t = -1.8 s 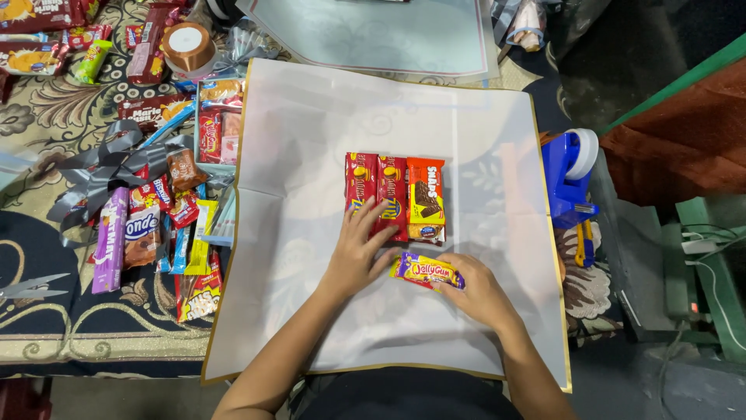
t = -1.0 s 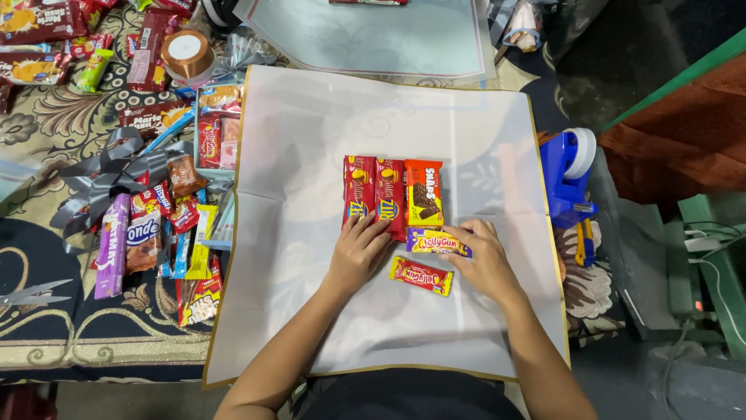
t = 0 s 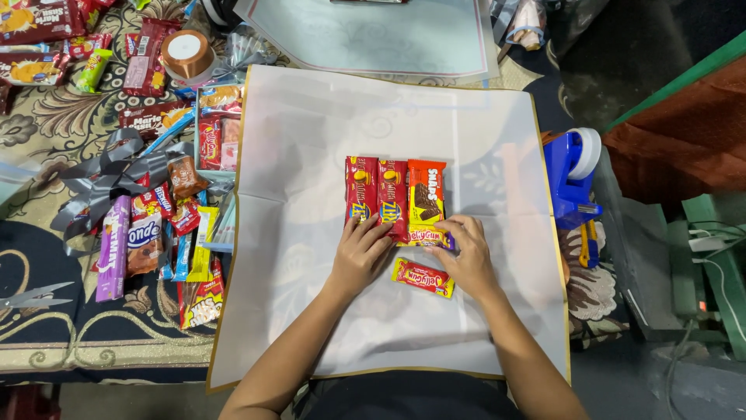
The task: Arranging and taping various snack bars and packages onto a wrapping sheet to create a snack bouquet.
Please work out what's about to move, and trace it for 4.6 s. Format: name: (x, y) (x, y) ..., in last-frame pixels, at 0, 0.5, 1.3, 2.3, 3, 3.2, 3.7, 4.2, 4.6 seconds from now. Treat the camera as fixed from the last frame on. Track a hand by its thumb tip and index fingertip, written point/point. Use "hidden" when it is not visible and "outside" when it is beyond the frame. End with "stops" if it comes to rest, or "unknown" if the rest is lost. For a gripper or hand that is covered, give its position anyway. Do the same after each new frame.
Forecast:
red JellyGum packet: (423, 278) (423, 278) (423, 278) (423, 283) (437, 246) (435, 243) (429, 239) stops
left hand: (394, 242)/(391, 240) (396, 244)/(391, 242) (401, 248)/(406, 235) (398, 247)/(394, 226) (396, 244)/(391, 227) (396, 242)/(391, 226) (394, 239)/(384, 229) (392, 237)/(382, 240) (391, 236)/(381, 239)
right hand: (428, 247)/(436, 226) (427, 246)/(439, 224) (430, 203)/(444, 179) (431, 301)/(429, 274) (445, 261)/(440, 236) (442, 257)/(436, 232) (438, 253)/(433, 228) (439, 251)/(434, 229) (433, 249)/(429, 227)

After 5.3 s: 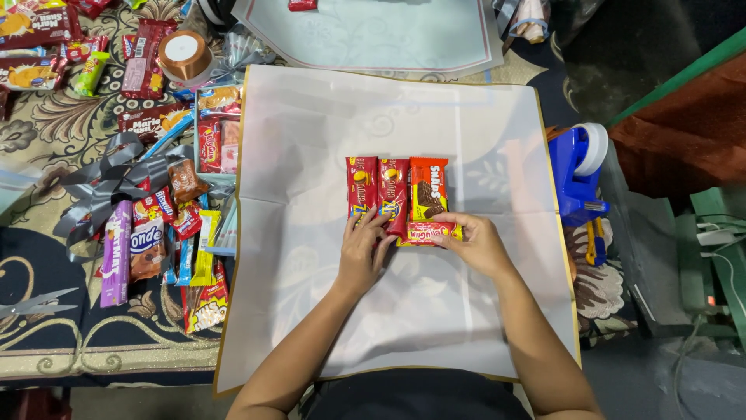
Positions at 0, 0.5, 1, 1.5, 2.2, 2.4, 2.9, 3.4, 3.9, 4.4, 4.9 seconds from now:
left hand: (396, 235)/(385, 239) (395, 235)/(385, 239) (396, 235)/(386, 240) (401, 242)/(388, 240) (408, 243)/(415, 230) (404, 245)/(411, 225) (403, 211)/(393, 179) (406, 211)/(395, 178) (402, 210)/(389, 174) (401, 212)/(380, 175) (402, 208)/(396, 174)
right hand: (431, 238)/(432, 215) (430, 239)/(432, 215) (437, 230)/(436, 216) (438, 226)/(442, 215) (435, 242)/(435, 222) (446, 225)/(447, 207) (420, 201)/(433, 176) (418, 204)/(429, 175) (430, 198)/(440, 169) (423, 202)/(433, 172) (424, 198)/(431, 168)

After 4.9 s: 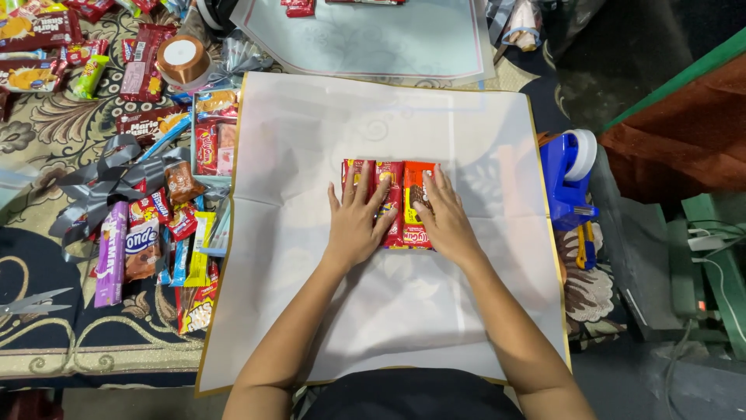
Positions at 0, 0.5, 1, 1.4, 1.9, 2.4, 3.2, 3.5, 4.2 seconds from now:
left hand: (395, 210)/(389, 178) (403, 215)/(398, 183) (297, 232)/(254, 199) (242, 273)/(226, 261) (310, 293)/(309, 274) (328, 300)/(311, 272) (345, 281)/(323, 244) (347, 282)/(323, 245) (461, 258)/(470, 220)
right hand: (416, 201)/(423, 171) (407, 212)/(413, 183) (394, 217)/(400, 184) (341, 291)/(327, 264) (319, 296)/(296, 268) (327, 299)/(315, 269) (464, 280)/(460, 253) (493, 281)/(493, 252) (589, 193)/(591, 195)

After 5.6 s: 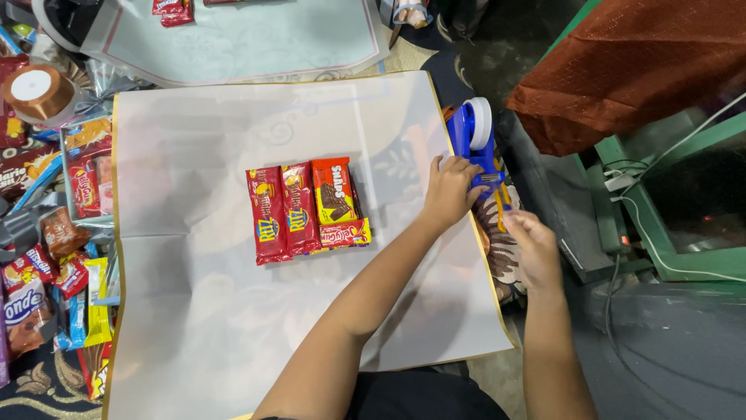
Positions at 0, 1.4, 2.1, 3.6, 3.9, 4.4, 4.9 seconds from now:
strip of clear tape: (500, 199) (505, 250) (504, 249) (361, 212) (301, 191) (295, 178) (297, 177)
left hand: (484, 189)/(480, 171) (489, 199)/(484, 178) (497, 182)/(497, 191) (285, 195)/(278, 194) (215, 194)/(217, 198) (226, 188)/(223, 189) (232, 185)/(229, 188)
right hand: (505, 219)/(500, 224) (527, 321)/(516, 319) (520, 319)/(512, 319) (437, 233)/(439, 228) (381, 188)/(380, 182) (367, 170)/(364, 169) (365, 171)/(366, 172)

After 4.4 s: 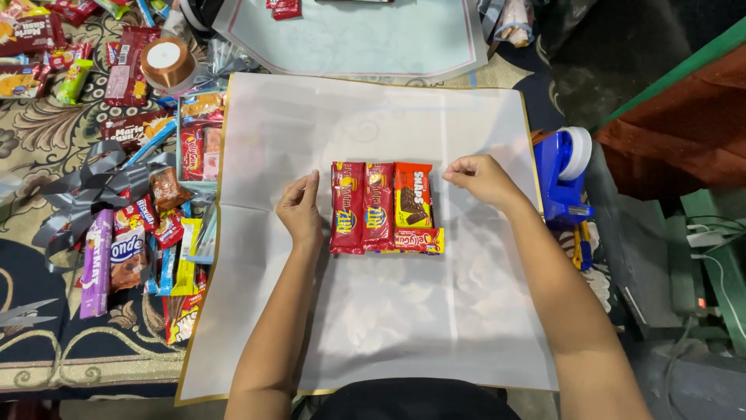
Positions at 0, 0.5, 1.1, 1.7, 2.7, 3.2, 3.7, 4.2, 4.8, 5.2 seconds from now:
left hand: (317, 173)/(314, 174) (321, 171)/(317, 174) (318, 173)/(316, 176) (331, 179)/(328, 184) (332, 181)/(329, 188) (333, 180)/(330, 188) (329, 180)/(326, 189) (332, 185)/(326, 187) (333, 183)/(333, 164) (406, 207)/(403, 178)
right hand: (449, 179)/(446, 177) (445, 179)/(445, 181) (439, 178)/(440, 181) (436, 187)/(436, 181) (434, 187)/(438, 187) (387, 171)/(384, 160) (352, 210)/(342, 181) (352, 212)/(342, 183) (363, 189)/(352, 161) (515, 164)/(520, 152)

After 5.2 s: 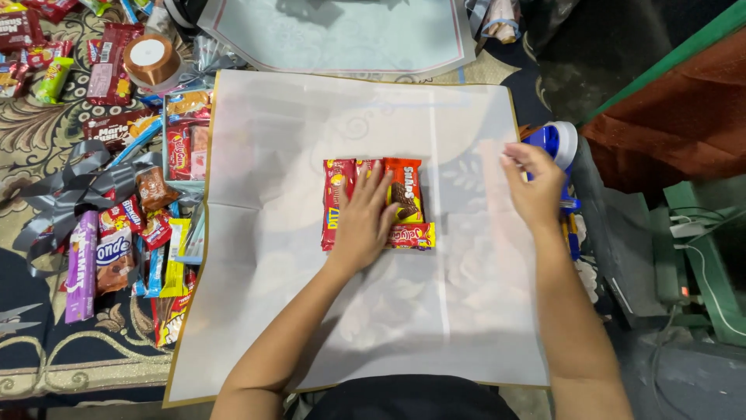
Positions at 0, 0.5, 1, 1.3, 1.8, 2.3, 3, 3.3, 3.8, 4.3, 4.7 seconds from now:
strip of clear tape: hidden hidden hidden (563, 198) (575, 228) (566, 268) (561, 284) (568, 289) (562, 287) (564, 289) (526, 252)
left hand: (396, 203)/(392, 174) (433, 223)/(420, 191) (539, 225)/(544, 194) (553, 217)/(552, 198) (554, 216)/(550, 197) (560, 213)/(552, 196) (563, 219)/(552, 210) (578, 216)/(570, 218) (572, 214)/(571, 220) (562, 216)/(562, 222) (483, 183)/(480, 185)
right hand: (503, 159)/(508, 147) (572, 197)/(578, 193) (567, 196)/(571, 194) (564, 195)/(566, 196) (579, 256)/(575, 260) (576, 335)/(574, 339) (579, 368)/(571, 374) (575, 367)/(567, 372) (563, 365)/(559, 372) (570, 368)/(568, 380) (574, 324)/(570, 330)

